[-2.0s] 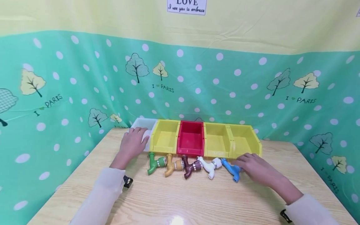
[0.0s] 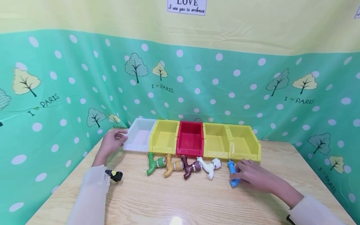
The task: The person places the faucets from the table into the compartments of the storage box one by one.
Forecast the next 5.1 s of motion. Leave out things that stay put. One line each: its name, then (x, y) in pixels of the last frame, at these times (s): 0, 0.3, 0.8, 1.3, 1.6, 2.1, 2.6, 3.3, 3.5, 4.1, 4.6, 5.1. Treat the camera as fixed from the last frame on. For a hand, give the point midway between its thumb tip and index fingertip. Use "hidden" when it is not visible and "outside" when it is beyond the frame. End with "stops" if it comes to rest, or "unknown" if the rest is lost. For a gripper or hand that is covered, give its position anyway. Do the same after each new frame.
blue faucet: (233, 174) (237, 170) (243, 155) (246, 142) (243, 140) (239, 143) (238, 145) (237, 146) stops
right hand: (234, 182) (239, 180) (245, 165) (246, 152) (244, 147) (239, 147) (238, 150) (238, 153) (240, 154) (237, 161) (225, 167) (213, 173)

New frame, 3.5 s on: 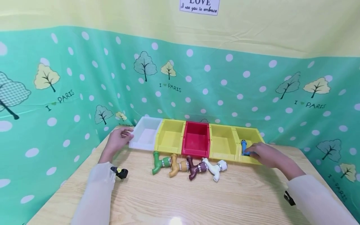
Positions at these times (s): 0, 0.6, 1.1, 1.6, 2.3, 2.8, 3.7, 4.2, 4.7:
white faucet: (215, 169) (215, 169) (215, 169) (215, 169) (212, 170) (211, 171) (215, 174) (220, 166) (223, 148)
right hand: (247, 156) (244, 164) (232, 169) (220, 175) (213, 181) (210, 182) (215, 186) (221, 178) (222, 159)

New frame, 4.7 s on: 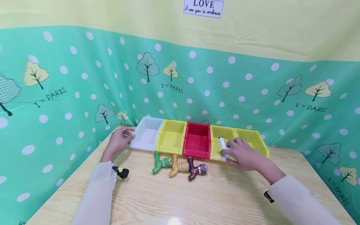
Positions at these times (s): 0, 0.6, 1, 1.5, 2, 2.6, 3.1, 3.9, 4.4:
white faucet: (224, 149) (221, 141) (220, 141) (219, 142) (217, 145) (218, 145) (224, 147) stops
right hand: (223, 160) (217, 150) (215, 149) (215, 150) (214, 152) (216, 151) (212, 156) (194, 173) (190, 179)

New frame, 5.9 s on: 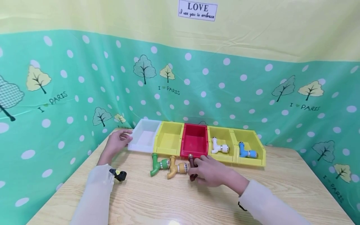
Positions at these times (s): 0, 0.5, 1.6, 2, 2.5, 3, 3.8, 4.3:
dark brown faucet: (192, 168) (192, 157) (193, 139) (191, 139) (190, 143) (190, 146) (192, 147) (194, 146)
right hand: (191, 180) (191, 168) (188, 148) (186, 147) (186, 149) (187, 152) (189, 149) (194, 147)

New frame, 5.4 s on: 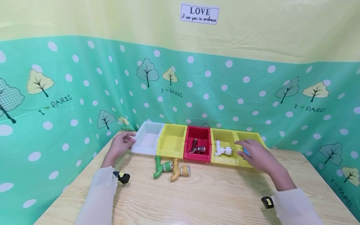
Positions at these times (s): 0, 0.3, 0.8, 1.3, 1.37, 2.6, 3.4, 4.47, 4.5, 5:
left hand: (131, 139) (132, 139) (132, 139) (132, 139) (132, 139) (150, 138) (160, 174) (161, 179) (161, 179) (161, 175)
right hand: (235, 150) (248, 150) (267, 148) (271, 152) (270, 152) (269, 154) stops

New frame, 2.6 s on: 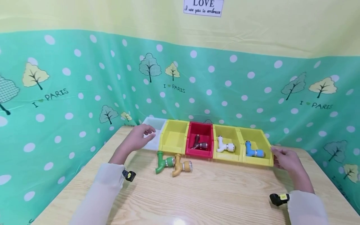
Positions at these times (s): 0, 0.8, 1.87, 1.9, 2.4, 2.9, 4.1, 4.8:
green faucet: (164, 162) (164, 162) (166, 164) (167, 163) (167, 161) (170, 150) (177, 137) (178, 138)
left hand: (152, 134) (162, 170) (163, 174) (163, 174) (163, 171) (165, 160) (174, 144) (174, 145)

